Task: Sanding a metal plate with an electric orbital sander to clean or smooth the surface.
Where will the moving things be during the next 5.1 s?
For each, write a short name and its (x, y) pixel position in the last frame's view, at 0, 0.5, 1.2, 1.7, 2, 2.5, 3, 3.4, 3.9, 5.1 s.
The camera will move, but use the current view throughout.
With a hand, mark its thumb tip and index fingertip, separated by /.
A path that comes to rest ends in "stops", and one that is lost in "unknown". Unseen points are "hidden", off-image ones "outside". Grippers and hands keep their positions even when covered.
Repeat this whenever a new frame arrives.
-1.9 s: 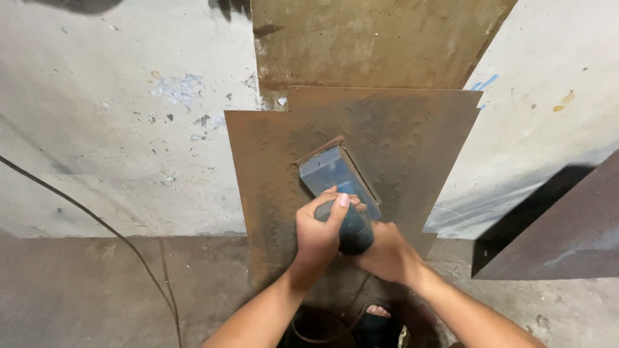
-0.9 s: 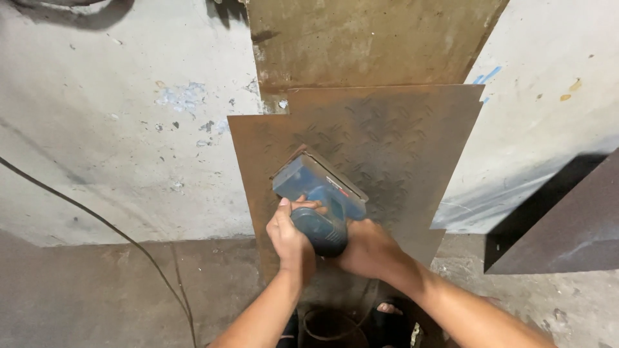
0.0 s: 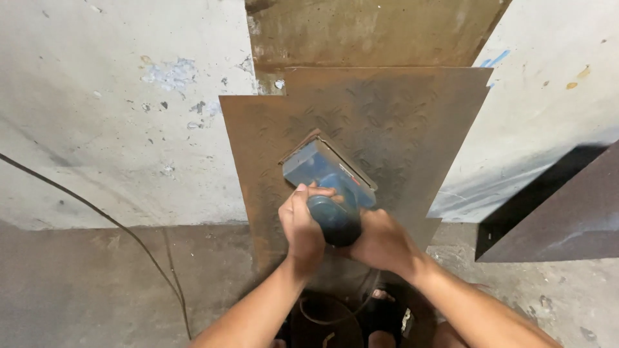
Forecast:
blue electric orbital sander: (330, 189) (335, 186) (341, 198) (347, 196) (351, 186) (352, 190) (335, 188) (328, 192) (314, 191) (332, 199)
left hand: (302, 187)/(334, 195) (314, 182)/(344, 194) (324, 196)/(350, 207) (332, 192)/(359, 201) (339, 178)/(367, 188) (342, 182)/(368, 193) (313, 184)/(341, 192) (301, 189)/(330, 196) (276, 186)/(308, 194) (308, 195)/(335, 204)
right hand: (326, 241)/(353, 234) (323, 246)/(352, 235) (340, 257)/(361, 248) (344, 244)/(362, 247) (353, 234)/(367, 232) (354, 238)/(365, 233) (348, 237)/(360, 238) (338, 242)/(357, 241) (334, 244)/(345, 236) (329, 251)/(350, 245)

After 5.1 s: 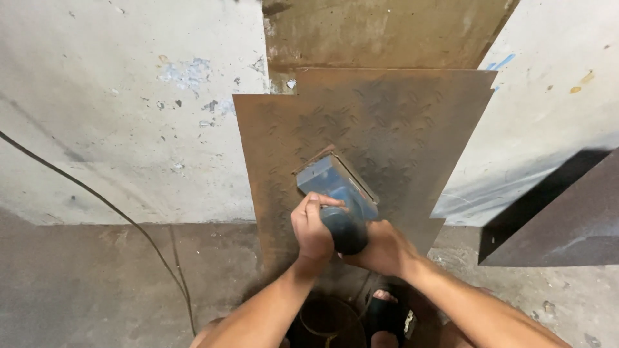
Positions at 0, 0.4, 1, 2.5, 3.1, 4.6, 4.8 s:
blue electric orbital sander: (338, 200) (345, 192) (330, 203) (337, 202) (331, 204) (330, 209) (327, 213)
left hand: (314, 196)/(340, 205) (329, 187)/(355, 197) (310, 199)/(334, 207) (320, 198)/(341, 208) (297, 203)/(323, 208) (288, 207)/(319, 213) (281, 214)/(312, 218)
right hand: (334, 250)/(354, 245) (345, 253)/(365, 245) (328, 256)/(348, 252) (333, 261)/(353, 252) (327, 263)/(352, 249) (346, 259)/(361, 250) (345, 261)/(357, 258)

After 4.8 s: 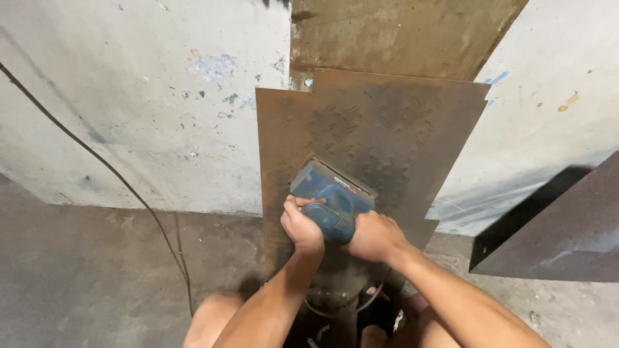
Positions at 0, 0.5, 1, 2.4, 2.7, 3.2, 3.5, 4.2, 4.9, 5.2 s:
blue electric orbital sander: (332, 198) (334, 203) (338, 204) (340, 201) (338, 192) (336, 191) (340, 192) (347, 203) (330, 188) (315, 181)
left hand: (290, 197)/(318, 203) (296, 197)/(318, 208) (299, 196)/(321, 206) (305, 194)/(323, 204) (298, 186)/(317, 196) (294, 187)/(315, 196) (300, 186)/(319, 196) (313, 197)/(331, 205) (290, 182)/(308, 191) (271, 177)/(289, 185)
right hand: (346, 241)/(357, 241) (342, 246)/(359, 245) (349, 244)/(363, 243) (347, 244)/(362, 237) (357, 229)/(361, 216) (346, 229)/(358, 217) (348, 231)/(361, 222) (358, 240)/(369, 236) (330, 234)/(352, 218) (310, 226)/(332, 212)

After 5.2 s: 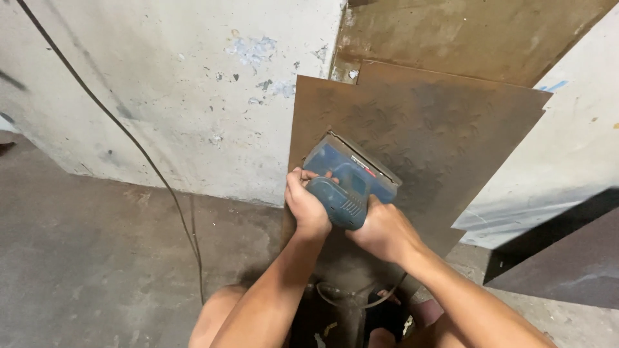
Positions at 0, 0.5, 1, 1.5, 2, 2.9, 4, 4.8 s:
blue electric orbital sander: (346, 179) (332, 173) (324, 169) (328, 149) (340, 143) (338, 153) (340, 195) (354, 157)
left hand: (300, 170)/(318, 179) (279, 166)/(298, 174) (270, 163)/(287, 170) (269, 141)/(287, 149) (283, 143)/(304, 148) (287, 151)/(306, 158) (295, 199)/(313, 206) (341, 129)/(336, 155)
right hand: (340, 225)/(361, 212) (326, 218)/(346, 204) (325, 216)/(344, 199) (327, 194)/(351, 178) (348, 190)/(372, 172) (351, 198)/(374, 181) (355, 239)/(370, 224) (350, 210)/(365, 208)

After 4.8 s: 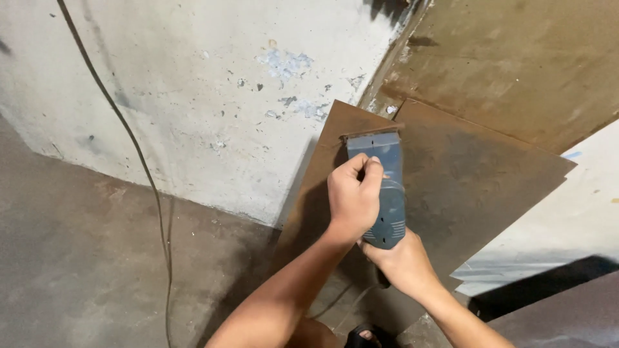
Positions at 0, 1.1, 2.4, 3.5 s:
blue electric orbital sander: (377, 190) (394, 193) (379, 186) (388, 192)
left hand: (374, 160)/(364, 186) (431, 192)/(420, 190) (389, 172)/(397, 187) (419, 213)/(419, 188)
right hand: (361, 244)/(375, 244) (375, 249)/(375, 250) (361, 244)/(372, 247) (400, 270)/(420, 271)

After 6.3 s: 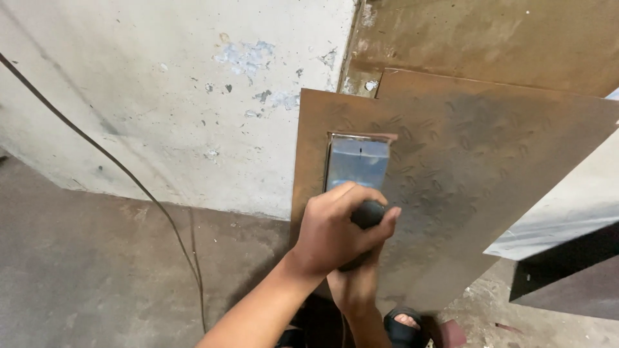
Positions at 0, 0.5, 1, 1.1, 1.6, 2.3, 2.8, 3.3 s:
blue electric orbital sander: (357, 196) (368, 205) (357, 219) (348, 207) (352, 203) (357, 214) (335, 233) (327, 226)
left hand: (395, 212)/(383, 207) (410, 223)/(398, 215) (393, 233)/(383, 225) (384, 223)/(375, 216) (390, 222)/(378, 217) (394, 236)/(385, 229) (353, 249)/(349, 245) (332, 237)/(336, 238)

